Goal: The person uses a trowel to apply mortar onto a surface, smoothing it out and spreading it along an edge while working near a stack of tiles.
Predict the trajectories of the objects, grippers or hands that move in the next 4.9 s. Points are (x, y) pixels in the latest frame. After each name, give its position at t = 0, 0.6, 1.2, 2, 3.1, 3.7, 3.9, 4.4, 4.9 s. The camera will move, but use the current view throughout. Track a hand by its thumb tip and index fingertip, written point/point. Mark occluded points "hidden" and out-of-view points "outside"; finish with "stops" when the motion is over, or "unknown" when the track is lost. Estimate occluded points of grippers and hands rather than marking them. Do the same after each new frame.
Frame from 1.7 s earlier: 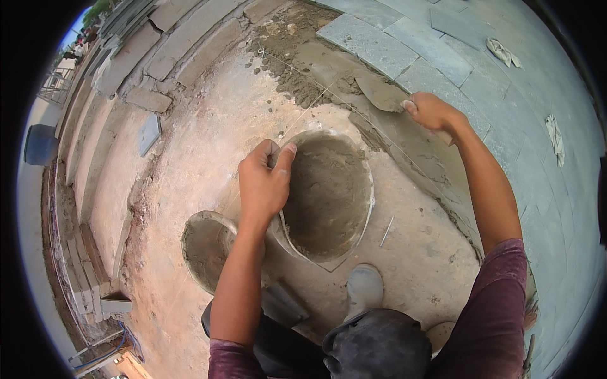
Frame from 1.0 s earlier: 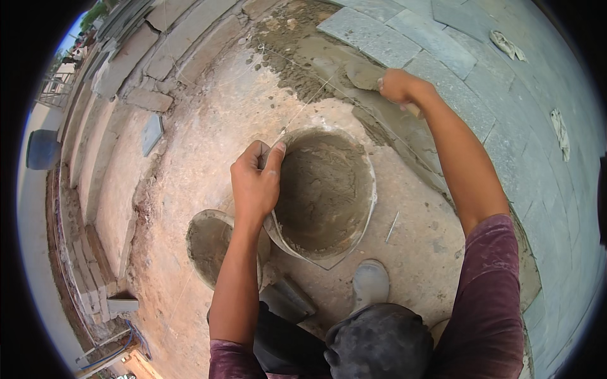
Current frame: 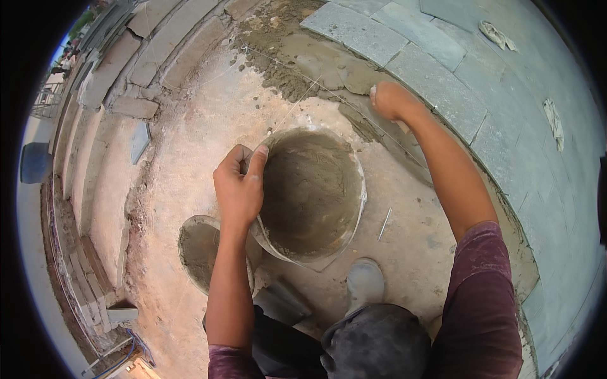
steel trowel with wooden handle: (359, 82) (388, 99) (395, 97) (356, 84) (332, 67) (383, 86) (369, 100) (380, 95) (400, 152)
white-rimmed bucket of mortar: (308, 196) (297, 197) (296, 198) (304, 198) (308, 197) (305, 199) (304, 200) (288, 199) (304, 200)
left hand: (261, 148)/(252, 174) (246, 156)/(241, 179) (245, 155)/(239, 179) (255, 153)/(248, 178) (260, 153)/(252, 176) (255, 153)/(248, 178) (247, 160)/(242, 183) (224, 171)/(224, 191) (256, 156)/(252, 178)
right hand: (371, 93)/(382, 104) (414, 107)/(424, 113) (417, 109)/(428, 117) (369, 90)/(381, 105) (345, 76)/(357, 84) (404, 97)/(414, 101) (392, 110)/(400, 112) (403, 109)/(411, 112) (444, 173)/(445, 160)

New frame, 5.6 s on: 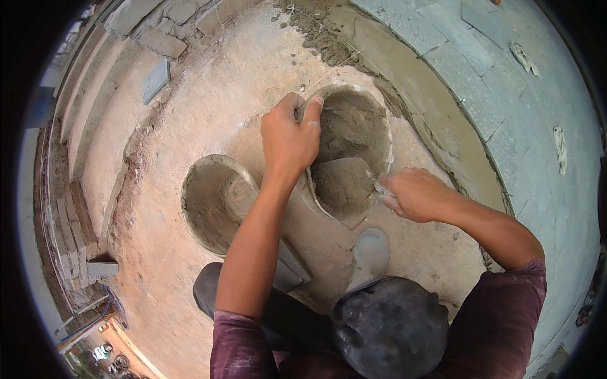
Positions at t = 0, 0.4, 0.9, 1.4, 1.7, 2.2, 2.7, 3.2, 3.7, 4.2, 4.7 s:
steel trowel with wooden handle: (351, 186) (376, 128) (383, 8) (417, 73) (400, 53) (410, 66) (387, 47) (375, 46) (384, 47) (399, 54) (372, 45)
white-rimmed bucket of mortar: (349, 152) (330, 155) (332, 152) (333, 151) (334, 151) (333, 152) (332, 152) (335, 152) (343, 151) (335, 152) (343, 151)
left hand: (317, 98)/(303, 121) (281, 104)/(273, 126) (281, 105)/(273, 127) (282, 105)/(273, 127) (283, 104)/(274, 129) (281, 106)/(273, 129) (282, 106)/(273, 129) (285, 106)/(275, 130) (298, 104)/(289, 127) (285, 106)/(278, 129) (295, 105)/(285, 129)
right hand: (389, 196)/(393, 189) (418, 159)/(422, 156) (415, 21)/(411, 16) (435, 89)/(440, 93) (412, 68)/(420, 76) (425, 81)/(432, 88) (399, 62)/(407, 72) (393, 57)/(402, 64) (401, 59)/(409, 66) (414, 65)/(424, 81) (386, 58)/(395, 67)

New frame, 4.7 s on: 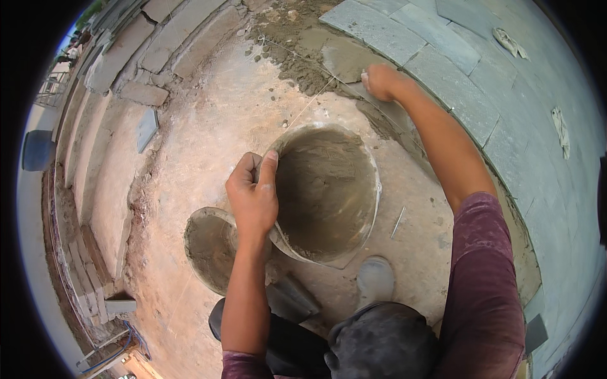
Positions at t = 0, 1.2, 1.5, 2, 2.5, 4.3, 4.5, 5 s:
steel trowel with wooden handle: (347, 64) (319, 52) (322, 43) (342, 45) (344, 146) (339, 12) (342, 36) (328, 42)
white-rimmed bucket of mortar: (325, 194) (316, 194) (316, 192) (314, 194) (330, 183) (310, 191) stops
left hand: (270, 155)/(265, 181) (259, 160)/(255, 185) (257, 160)/(255, 184) (258, 157)/(255, 180) (289, 127)/(281, 150) (251, 165)/(251, 188) (250, 165)/(249, 188) (246, 165)/(245, 188)
right hand: (363, 77)/(375, 84) (344, 62)/(346, 63) (350, 56)/(345, 55) (377, 51)/(382, 48) (397, 154)/(385, 143) (354, 38)/(362, 34) (354, 49)/(360, 57) (333, 56)/(336, 65)

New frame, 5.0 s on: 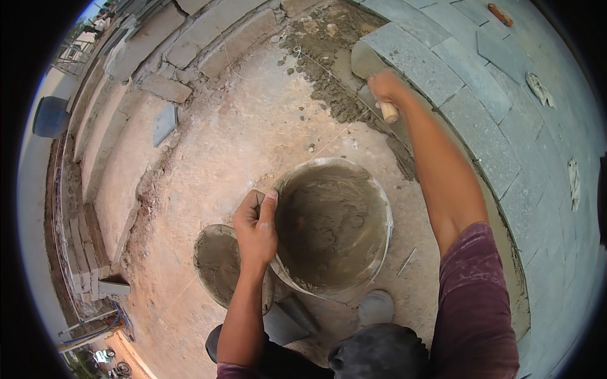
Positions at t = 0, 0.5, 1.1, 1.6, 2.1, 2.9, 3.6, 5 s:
steel trowel with wooden handle: (368, 65) (362, 60) (357, 53) (341, 63) (365, 81) (380, 201) (364, 255) (346, 56)
white-rimmed bucket of mortar: (332, 227) (337, 227) (338, 227) (331, 227) (331, 230) (360, 237) (368, 229) (332, 223)
left hand: (271, 192)/(267, 216) (277, 193)/(273, 216) (284, 192)/(278, 216) (276, 193)/(272, 215) (273, 193)/(270, 215) (346, 170)/(328, 187) (346, 164)/(329, 188) (270, 191)/(270, 216)
right hand: (371, 82)/(372, 92) (375, 79)/(376, 88) (365, 63)/(373, 73) (357, 70)/(371, 79) (388, 91)/(403, 101) (414, 232)/(413, 223) (399, 277)/(404, 269) (371, 71)/(369, 69)

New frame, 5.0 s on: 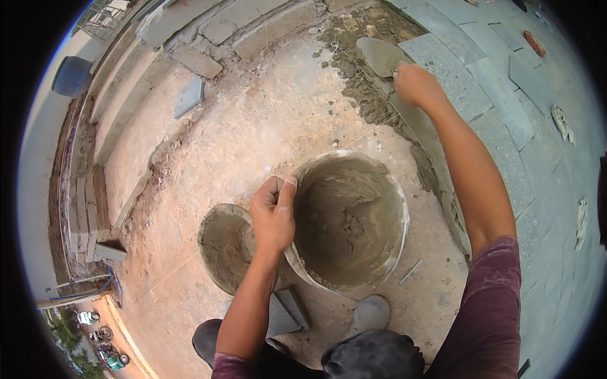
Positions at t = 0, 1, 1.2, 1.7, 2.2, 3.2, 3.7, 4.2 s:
steel trowel with wooden handle: (384, 60) (411, 74) (405, 63) (378, 63) (395, 76) (403, 89) (413, 92) (398, 69)
white-rimmed bucket of mortar: (348, 221) (347, 225) (345, 222) (357, 219) (356, 223) (360, 225) (352, 223) (361, 224)
left hand: (292, 178)/(287, 203) (290, 181)/(285, 205) (290, 181)/(286, 203) (313, 170)/(304, 195) (311, 170)/(302, 194) (319, 167)/(308, 191) (304, 166)/(297, 189) (320, 167)/(310, 190)
right hand: (407, 79)/(404, 76) (433, 83)/(445, 96) (422, 75)/(431, 86) (392, 71)/(406, 85) (419, 86)/(434, 99) (418, 102)/(430, 113) (438, 103)/(452, 113) (408, 85)/(411, 95)

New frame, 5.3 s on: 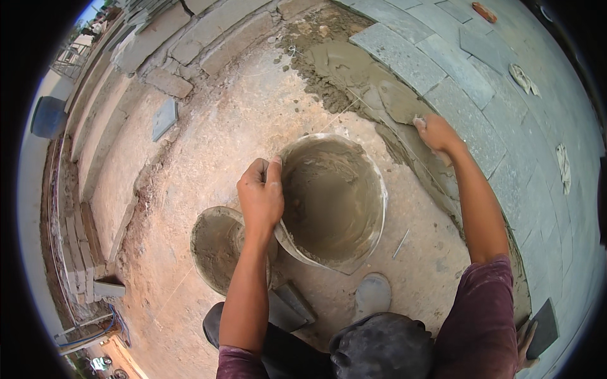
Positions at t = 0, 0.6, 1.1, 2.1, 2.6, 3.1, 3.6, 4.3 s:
steel trowel with wooden handle: (403, 106) (371, 80) (395, 104) (370, 72) (380, 85) (410, 106) (389, 85) (370, 74)
white-rimmed bucket of mortar: (331, 202) (335, 201) (332, 201) (345, 195) (339, 199) stops
left hand: (276, 159)/(269, 184) (279, 158)/(274, 181) (277, 158)/(273, 181) (298, 149)/(291, 173) (289, 151)/(281, 176) stops
right hand: (418, 120)/(427, 135) (387, 91)/(399, 106) (418, 112)/(430, 118) (381, 81)/(392, 93) (395, 95)/(408, 109) (428, 120)/(438, 133) (401, 96)/(412, 111) (383, 83)/(397, 94)

